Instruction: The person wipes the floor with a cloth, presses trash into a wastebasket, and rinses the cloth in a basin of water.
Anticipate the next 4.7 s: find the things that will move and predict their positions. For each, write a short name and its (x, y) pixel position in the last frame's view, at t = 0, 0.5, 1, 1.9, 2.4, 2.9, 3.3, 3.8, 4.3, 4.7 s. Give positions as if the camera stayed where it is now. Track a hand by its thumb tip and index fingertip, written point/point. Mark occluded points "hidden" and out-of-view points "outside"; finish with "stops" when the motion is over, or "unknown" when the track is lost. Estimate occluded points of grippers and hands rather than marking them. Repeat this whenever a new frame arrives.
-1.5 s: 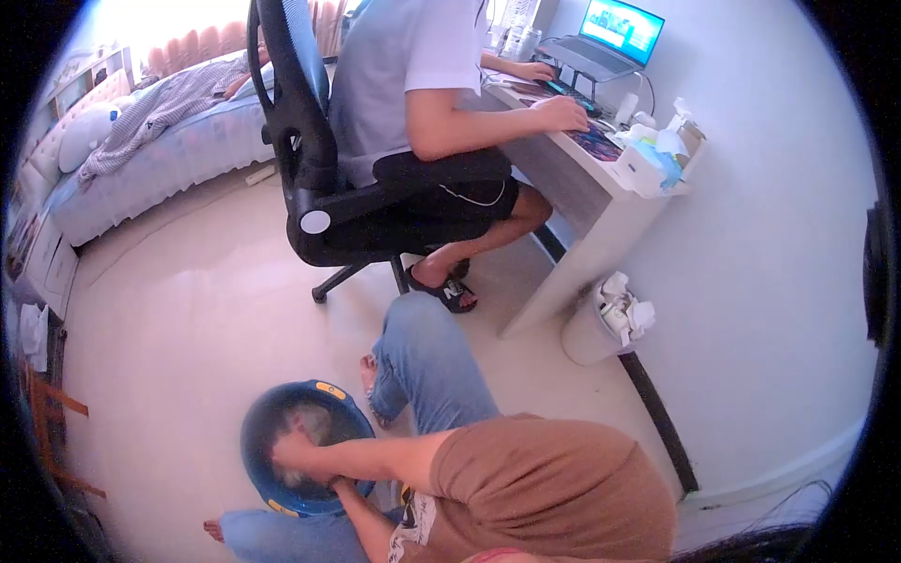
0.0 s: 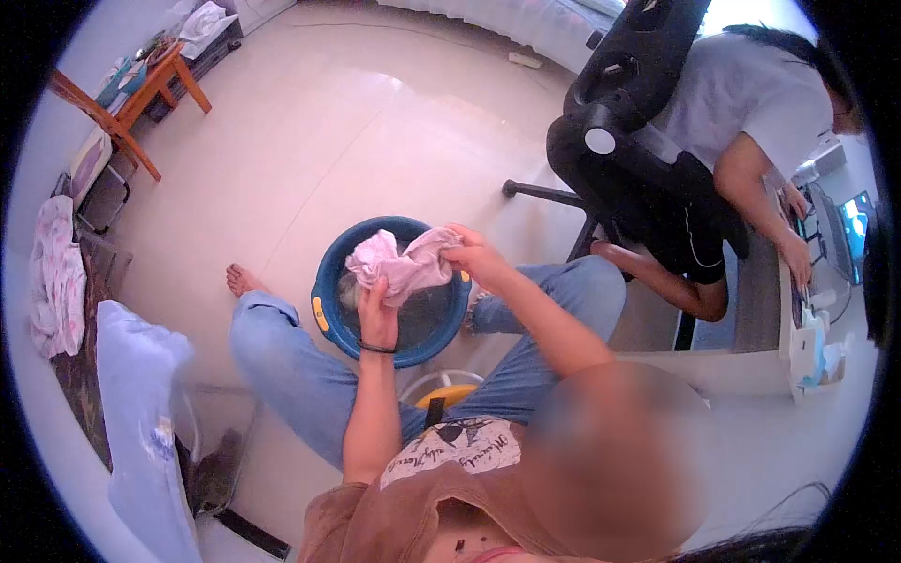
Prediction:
pink cloth: (403, 263) (406, 261) (386, 271) (378, 269) (377, 270) (343, 275) (329, 281) (362, 262) (369, 268) (387, 263)
left hand: (377, 279)/(382, 260) (362, 283)/(367, 261) (417, 290)/(402, 269) (417, 293)/(394, 267) (416, 291)/(392, 265) (356, 279)/(341, 268) (325, 293)/(320, 278) (349, 274)/(355, 258) (342, 276)/(365, 254) (347, 277)/(355, 261)
right hand: (441, 251)/(433, 237) (476, 255)/(464, 231) (425, 293)/(417, 267) (428, 264)/(427, 259) (424, 264)/(424, 258) (423, 270)/(423, 269) (416, 320)/(419, 321) (412, 312)/(414, 312) (410, 265)/(407, 261) (440, 242)/(436, 235)

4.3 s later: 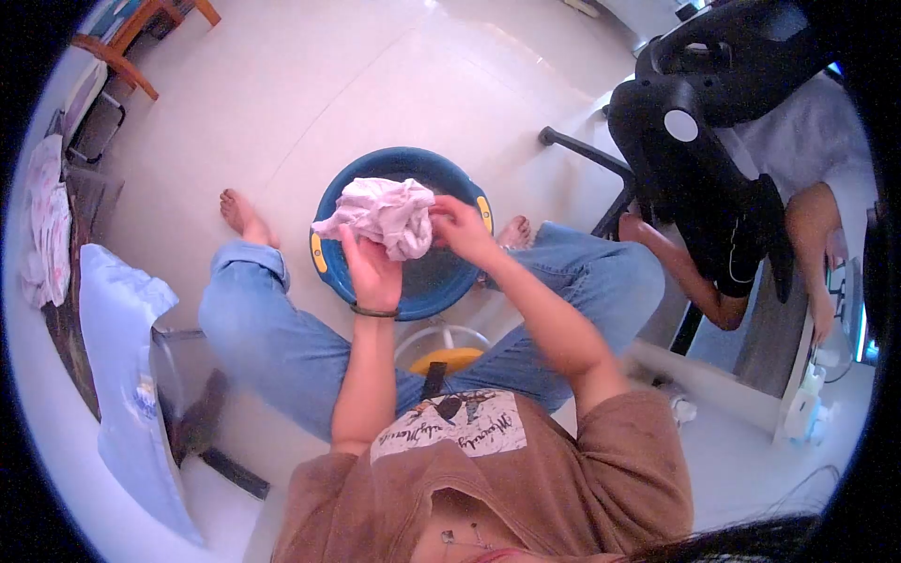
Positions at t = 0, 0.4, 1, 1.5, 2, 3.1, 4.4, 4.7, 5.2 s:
pink cloth: (380, 215) (403, 213) (416, 218) (399, 231) (440, 227) (460, 246) (426, 239) (424, 205) (418, 203)
left hand: (346, 226)/(377, 199) (352, 227)/(364, 206) (369, 249)/(365, 221) (386, 239)/(383, 219) (340, 250)/(337, 209) (363, 231)/(369, 216) (367, 230)/(370, 217) (375, 233)/(382, 214) (377, 281)/(405, 215)
right hand: (430, 216)/(427, 210) (472, 197)/(467, 185) (532, 176)/(506, 169) (500, 194)/(461, 199) (472, 201)/(436, 200) (458, 221)/(452, 230) (394, 213)/(415, 206) (401, 212)/(405, 197) (428, 203)/(434, 185)

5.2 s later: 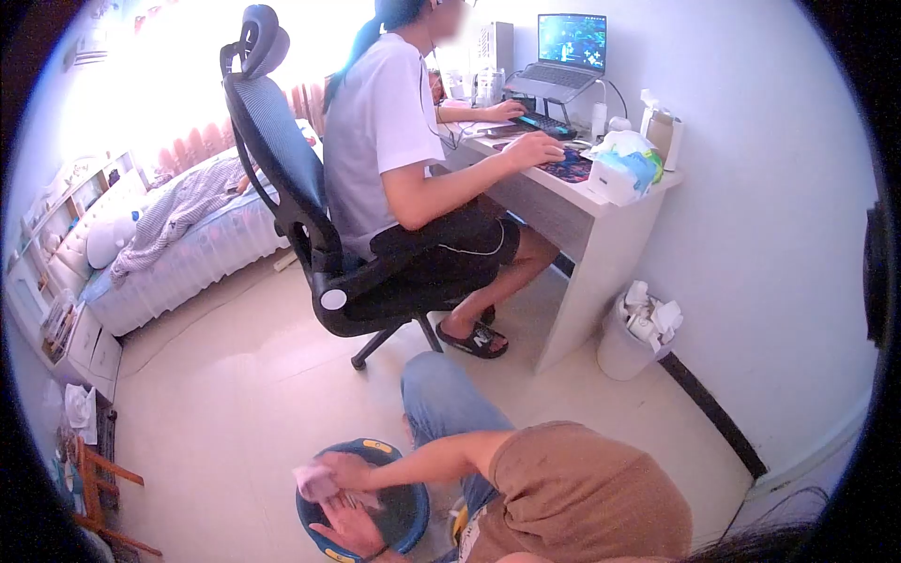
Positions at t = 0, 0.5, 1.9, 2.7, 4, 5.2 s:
pink cloth: (321, 483) (365, 462) (386, 482) (346, 449) (389, 476) (495, 398)
blue plastic basin with yellow handles: (362, 502) (362, 502) (351, 505) (302, 511) (303, 487) (303, 487)
left hand: (322, 527)/(312, 493) (339, 531)/(340, 523) (392, 527)/(402, 526) (302, 562)/outside (373, 536)/(345, 521) outside
right hand: (323, 478)/(317, 468) (368, 452)/(370, 451) (393, 473)/(402, 474) (343, 441)/(358, 440) (420, 498)/(401, 487) (479, 426)/(475, 413)

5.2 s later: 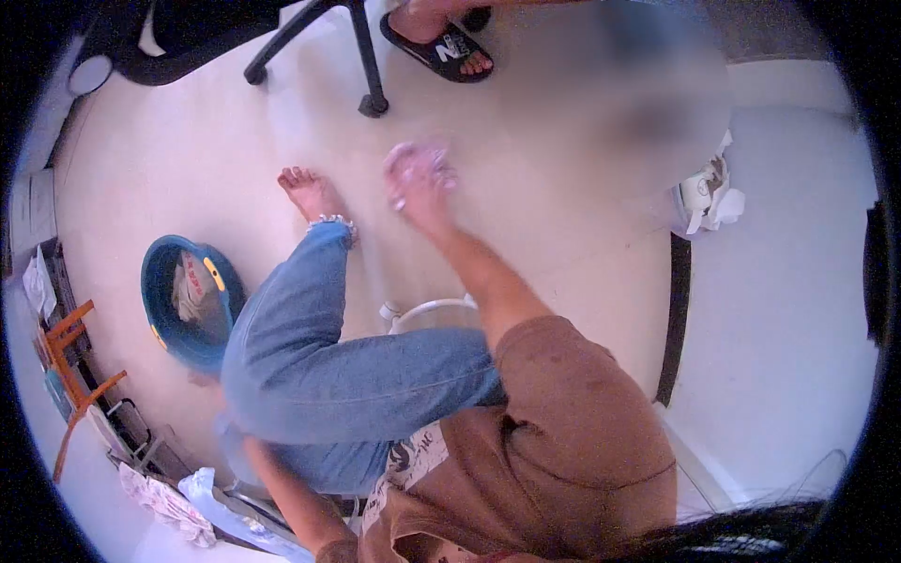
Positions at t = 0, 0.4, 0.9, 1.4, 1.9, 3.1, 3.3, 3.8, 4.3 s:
pink cloth: (421, 172) (477, 188) (573, 294) (571, 289) (558, 338) (570, 335) stops
left hand: (249, 395)/(244, 384) (269, 397)/(264, 384) (273, 394)/(267, 378) (231, 375)/(219, 351) (271, 286)/(270, 257) (568, 174)/(581, 165) (603, 168)/(609, 160) (717, 229)/(728, 224) (710, 201)/(716, 192)
right hand: (394, 195)/(395, 172) (452, 215)/(452, 185) (541, 301)/(554, 284) (533, 298)/(545, 284) (557, 326)/(558, 323) (629, 247)/(627, 247) (627, 243)/(627, 243) (718, 267)/(720, 266) (743, 226)/(745, 223)

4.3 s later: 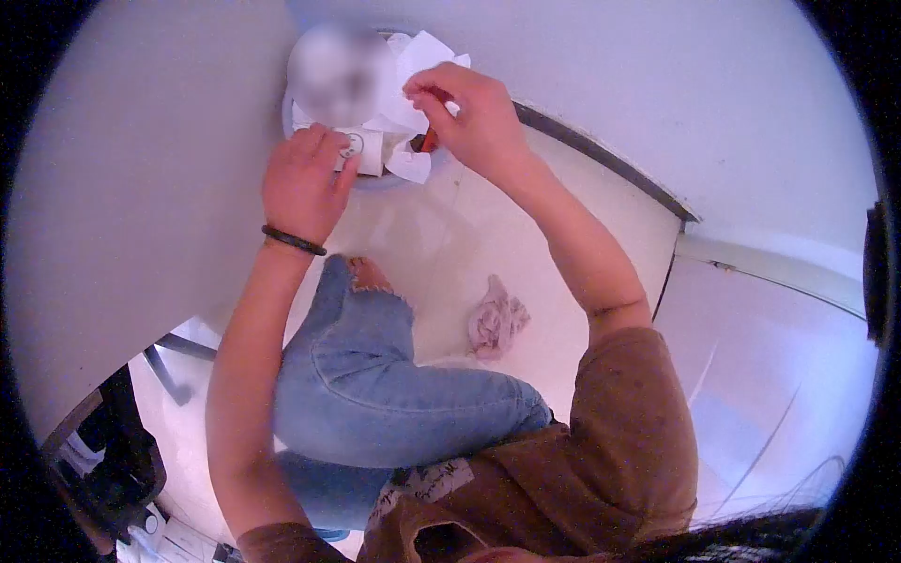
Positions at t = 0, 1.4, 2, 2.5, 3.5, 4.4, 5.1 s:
left hand: (351, 162)/(340, 146) (321, 166)/(318, 141) (325, 169)/(327, 145) (328, 177)/(328, 154) (331, 221)/(329, 203) (438, 230)/(438, 181) (441, 227)/(440, 179)
right hand: (418, 103)/(416, 94) (514, 202)/(510, 180) (500, 186)/(500, 183) (508, 179)/(508, 178) (470, 150)/(471, 146) (561, 181)/(563, 181) (575, 159)/(575, 163)

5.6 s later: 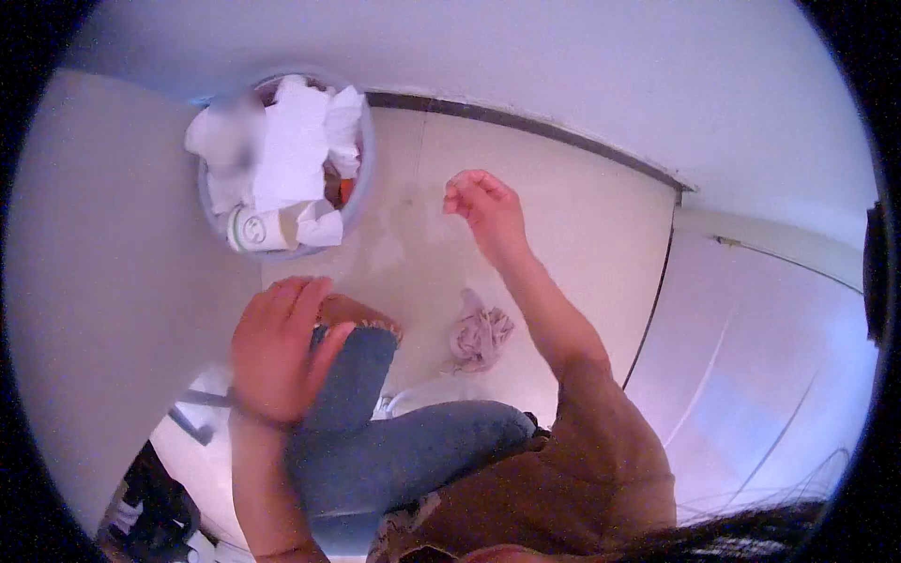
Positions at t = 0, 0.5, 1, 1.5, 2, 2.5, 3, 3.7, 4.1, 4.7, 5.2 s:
left hand: (343, 330)/(324, 282) (309, 345)/(286, 307) (294, 341)/(269, 304) (321, 339)/(302, 297) (342, 355)/(322, 308) (350, 380)/(336, 316) (347, 375)/(332, 326) (334, 387)/(312, 357) (323, 384)/(300, 357) (320, 384)/(297, 360) (327, 363)/(306, 337)
right hand: (463, 180)/(456, 182) (343, 197)/(333, 196) (331, 199)/(326, 196) (343, 198)/(336, 192) (425, 152)/(428, 147) (430, 134)/(431, 134) (432, 144)/(430, 145) (281, 465)/(269, 455) (258, 491)/(244, 478) (259, 502)/(229, 482) unknown

